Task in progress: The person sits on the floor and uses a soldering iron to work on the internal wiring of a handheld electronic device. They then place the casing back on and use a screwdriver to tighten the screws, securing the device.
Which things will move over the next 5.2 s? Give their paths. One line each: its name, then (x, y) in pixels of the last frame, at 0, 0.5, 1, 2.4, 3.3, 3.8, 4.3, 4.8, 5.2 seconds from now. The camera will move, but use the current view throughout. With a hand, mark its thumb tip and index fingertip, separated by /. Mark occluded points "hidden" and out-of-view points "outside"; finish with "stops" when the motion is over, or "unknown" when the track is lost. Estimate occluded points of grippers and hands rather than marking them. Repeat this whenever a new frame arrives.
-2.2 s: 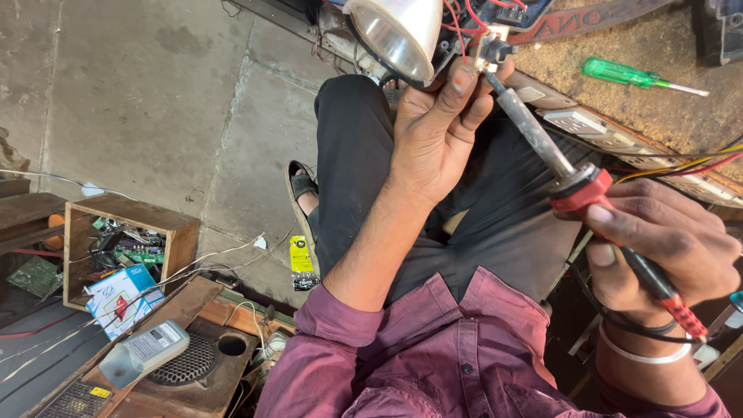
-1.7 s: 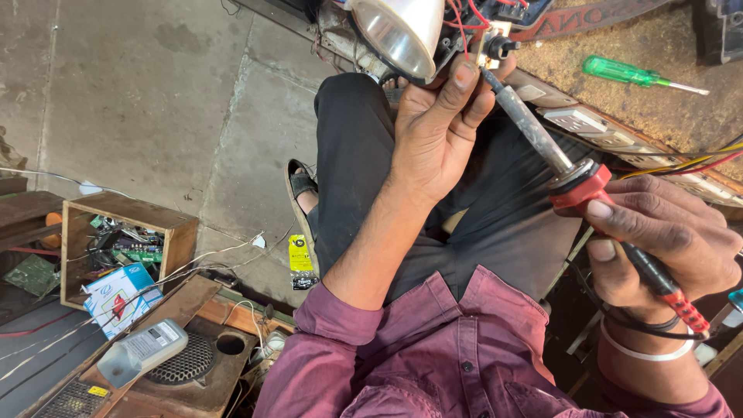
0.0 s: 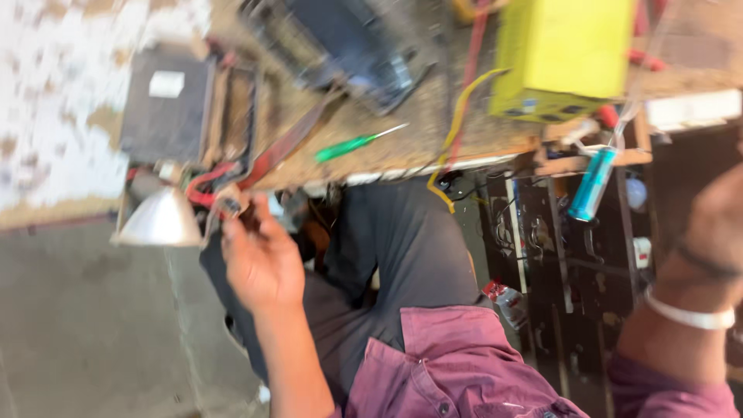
flashlight body with reflector and battery: (180, 134) (180, 134) (180, 134) (180, 134) (180, 145) (179, 144) (219, 128) (237, 125) (236, 123)
small wired switch: (230, 206) (272, 176) (306, 152) (340, 117) (396, 35) (377, 90) (364, 132) (339, 160) (333, 163)
left hand: (233, 225)/(234, 203) (289, 220)/(297, 209) (292, 219)/(301, 213) (302, 222)/(312, 214) (309, 156)/(180, 138) (300, 171)/(183, 163) (312, 186)/(207, 180) (332, 194)/(234, 206) (333, 196)/(235, 209)

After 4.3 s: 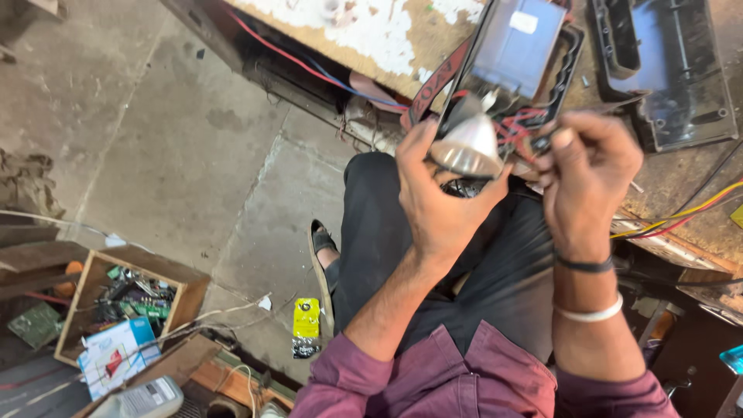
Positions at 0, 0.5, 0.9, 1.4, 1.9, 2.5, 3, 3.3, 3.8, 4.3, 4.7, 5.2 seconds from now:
flashlight body with reflector and battery: (505, 81) (495, 91) (491, 89) (490, 91) (492, 89) (485, 90) (494, 92) (495, 93) (498, 96) (487, 96) stops
black flashlight casing cover: (662, 70) (662, 70) (662, 70) (662, 70) (662, 70) (662, 70) (662, 70) (673, 51) (621, 9) (566, 4) (548, 31) (538, 43)
small wired switch: (541, 144) (510, 158) (508, 159) (505, 158) (508, 157) (503, 156) (503, 156) (503, 156) hidden hidden hidden hidden
left hand: (511, 170)/(429, 122) (510, 185)/(432, 155) (508, 188)/(433, 158) (507, 185)/(433, 158) (507, 186)/(432, 159) (507, 194)/(423, 155) (503, 199)/(425, 143) (503, 198)/(426, 142) stops
right hand: (559, 134)/(566, 125) (528, 152)/(530, 146) (531, 149)/(526, 145) (517, 162)/(528, 145) (530, 162)/(529, 144) (544, 154)/(553, 125) (644, 159)/outside (669, 130)/outside (631, 120)/(627, 61) (566, 132)/(506, 62) (603, 47)/outside (583, 72)/outside

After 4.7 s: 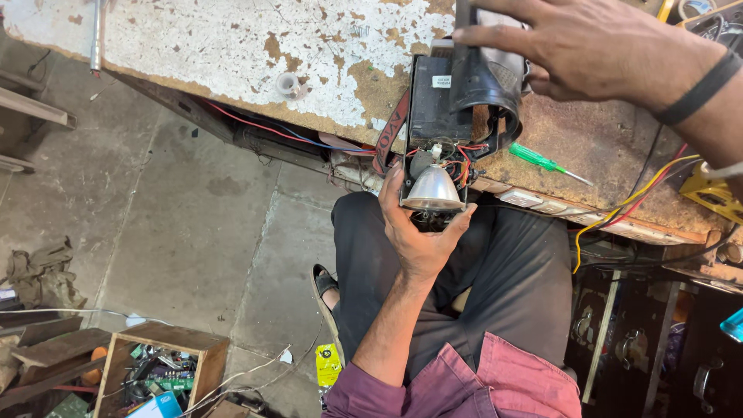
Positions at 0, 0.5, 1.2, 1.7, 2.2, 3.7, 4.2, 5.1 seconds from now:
flashlight body with reflector and battery: (438, 130) (434, 130) (470, 133) stops
black flashlight casing cover: (488, 64) (478, 77) (460, 66) (465, 56) (397, 46) (411, 104) (408, 105) (450, 113)
left hand: (474, 210)/(398, 174) (471, 210)/(395, 172) (466, 188)/(376, 145) (482, 128)/(417, 29) (438, 80)/(361, 16) (442, 166)/(369, 126) (441, 168)/(368, 128) (481, 184)/(392, 126)
right hand: (531, 73)/(463, 30) (513, 99)/(449, 46) (493, 121)/(503, 88) (486, 136)/(510, 108) (495, 153)/(503, 147) (489, 173)/(487, 161) (494, 177)/(482, 161) (520, 84)/(505, 49)

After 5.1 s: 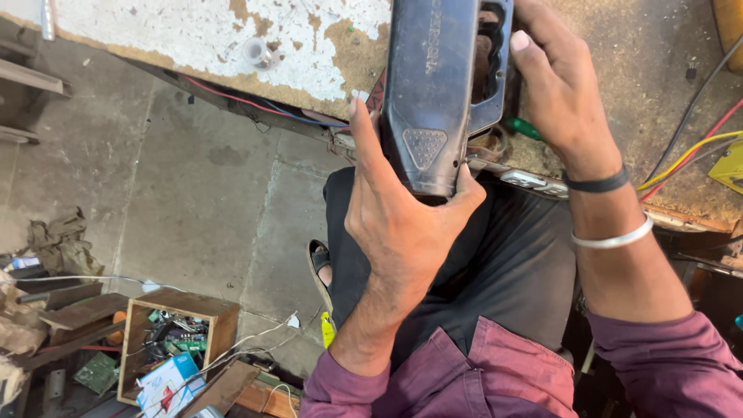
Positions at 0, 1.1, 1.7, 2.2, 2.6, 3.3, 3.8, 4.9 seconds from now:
flashlight body with reflector and battery: (429, 114) (429, 114) (429, 114) (429, 114) (429, 114) hidden hidden (487, 106)
black flashlight casing cover: (432, 81) (429, 79) (422, 66) (413, 48) (420, 64) (421, 77) (420, 84) (422, 107)
left hand: (465, 167)/(351, 103) (467, 168)/(379, 93) (458, 152)/(374, 74) (449, 129)/(363, 57) (456, 141)/(370, 74) (457, 155)/(376, 96) (464, 154)/(372, 94) (468, 9)/outside
right hand: (517, 43)/outside (503, 47)/outside (502, 46)/outside (503, 64)/outside (502, 59)/outside (492, 65)/outside (486, 70)/outside (495, 67)/outside

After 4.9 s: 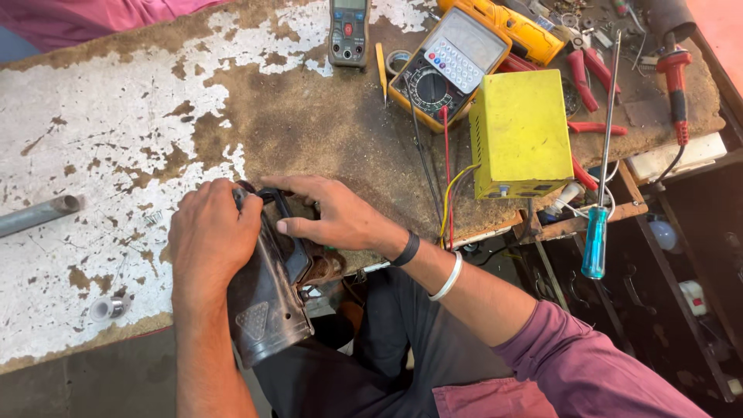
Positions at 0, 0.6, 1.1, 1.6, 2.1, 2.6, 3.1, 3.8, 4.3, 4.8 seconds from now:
flashlight body with reflector and battery: (279, 273) (280, 278) (278, 273) (280, 272) (259, 269) (243, 286) (235, 296) (243, 292) (239, 295) (235, 298)
black flashlight casing cover: (258, 279) (260, 279) (260, 272) (262, 277) (243, 268) (250, 267) (243, 280) (250, 277) (246, 279) (244, 282)
left hand: (251, 197)/(232, 198) (247, 188)/(236, 195) (243, 183)/(236, 194) (237, 190)/(227, 192) (247, 354)/(247, 315) (245, 340)/(232, 299) (255, 348)/(226, 307) (315, 322)/(227, 334) (310, 326)/(222, 340) (310, 327)/(235, 335)
right hand: (283, 232)/(264, 179) (281, 228)/(261, 180) (263, 190)/(281, 193) (253, 189)/(282, 196) (252, 185)/(281, 193) unknown

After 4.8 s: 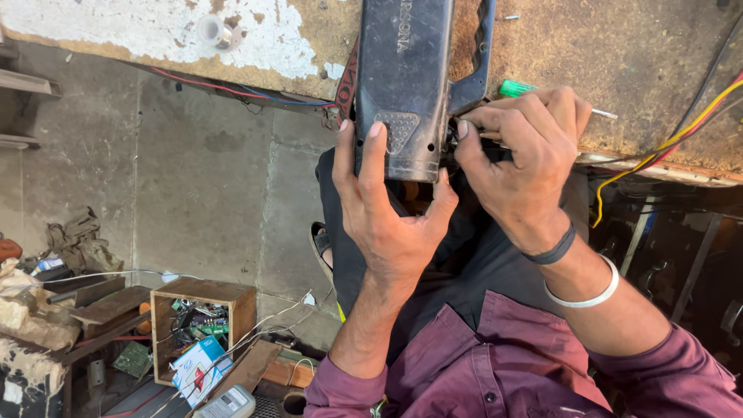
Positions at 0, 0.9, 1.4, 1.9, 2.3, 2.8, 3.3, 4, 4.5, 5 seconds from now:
flashlight body with reflector and battery: (406, 79) (414, 89) (401, 86) (401, 75) (399, 69) (396, 71) (395, 72) (391, 81) stops
black flashlight casing cover: (406, 70) (414, 80) (401, 77) (400, 69) (399, 65) (395, 65) (395, 65) (392, 72) stops
small green screwdriver: (520, 91) (520, 91) (520, 91) (579, 53) (532, 26) (550, 24) (523, 65) (510, 78) (510, 78) (559, 36)
small metal screw: (511, 17) (511, 17) (511, 17) (511, 17) (495, 20) (500, 20) (470, 53) (472, 55) (470, 55) hidden
left hand: (443, 172)/(375, 130) (453, 176)/(391, 139) (445, 159)/(380, 132) (441, 157)/(363, 127) (438, 156)/(358, 124) (437, 157)/(357, 124) (437, 158)/(356, 126) stops
right hand: (468, 127)/(477, 132) (495, 136)/(476, 88) (484, 148)/(473, 78) (547, 59)/(559, 45) (511, 21)/(510, 16) (520, 24)/(527, 24) (494, 58)/(486, 51) (494, 78)/(476, 56) (493, 85)/(472, 58) (525, 41)/(514, 9)

